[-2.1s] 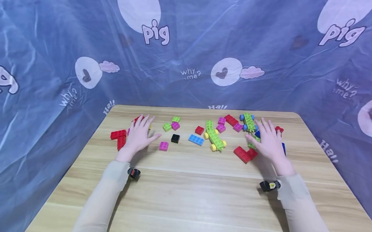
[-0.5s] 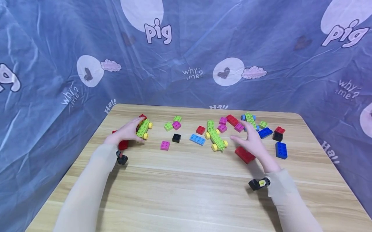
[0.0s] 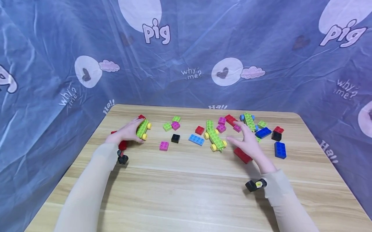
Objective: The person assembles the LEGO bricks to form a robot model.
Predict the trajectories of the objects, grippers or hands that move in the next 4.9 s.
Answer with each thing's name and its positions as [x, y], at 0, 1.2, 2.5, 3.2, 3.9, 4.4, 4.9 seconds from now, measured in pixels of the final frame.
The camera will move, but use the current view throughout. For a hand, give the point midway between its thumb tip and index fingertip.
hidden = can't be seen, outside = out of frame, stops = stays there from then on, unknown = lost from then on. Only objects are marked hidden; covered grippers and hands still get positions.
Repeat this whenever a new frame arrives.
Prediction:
green LEGO car base with yellow wheels: [142, 130] [143, 130] [172, 141] [186, 159] [189, 165] stops
left hand: [146, 130] [147, 130] [178, 142] [192, 162] [195, 170] [196, 169] [192, 168]
right hand: [235, 130] [226, 132] [197, 145] [193, 159] [196, 166] stops

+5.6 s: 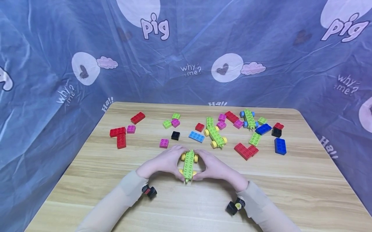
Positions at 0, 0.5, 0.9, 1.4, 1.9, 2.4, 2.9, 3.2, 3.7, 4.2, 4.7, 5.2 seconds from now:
pink square LEGO brick: [164, 143] [164, 143] [164, 143] [164, 143] [164, 143] [164, 143] [164, 143] [165, 143] [176, 144] [185, 151] [189, 156] [190, 157]
left hand: [191, 166] [192, 167] [190, 160] [176, 135] [168, 136] [169, 142] [169, 144] [170, 144] [181, 145] [190, 153] [194, 159] [195, 161]

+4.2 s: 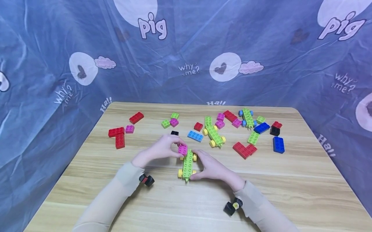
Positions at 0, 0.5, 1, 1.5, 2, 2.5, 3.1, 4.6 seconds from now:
pink square LEGO brick: [183, 150] [187, 155] stops
left hand: [188, 152] [192, 159] stops

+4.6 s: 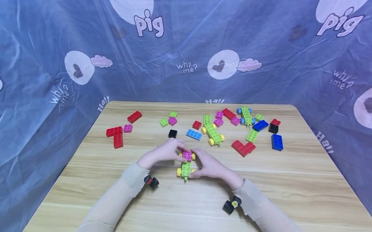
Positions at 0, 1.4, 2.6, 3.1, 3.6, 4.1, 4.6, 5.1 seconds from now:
right hand: [192, 164] [220, 143] [257, 133] [257, 134] [259, 136] [261, 138] stops

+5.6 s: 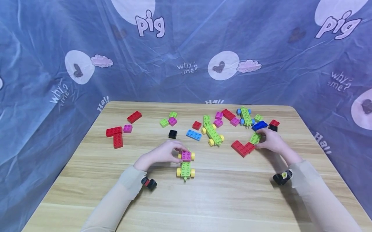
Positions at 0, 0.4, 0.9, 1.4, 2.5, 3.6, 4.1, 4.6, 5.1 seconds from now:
green rectangular LEGO plate: [255, 139] [256, 139] [259, 133] [245, 127] [204, 138] [187, 154] stops
right hand: [261, 140] [261, 140] [264, 134] [252, 128] [207, 138] [189, 155] stops

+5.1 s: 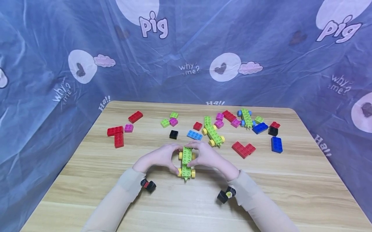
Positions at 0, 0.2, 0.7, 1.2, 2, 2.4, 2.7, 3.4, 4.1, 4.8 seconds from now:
right hand: [189, 157] [189, 157] [189, 157] [189, 157] [189, 156] [189, 156] [192, 151] [200, 134] [201, 123] [200, 124]

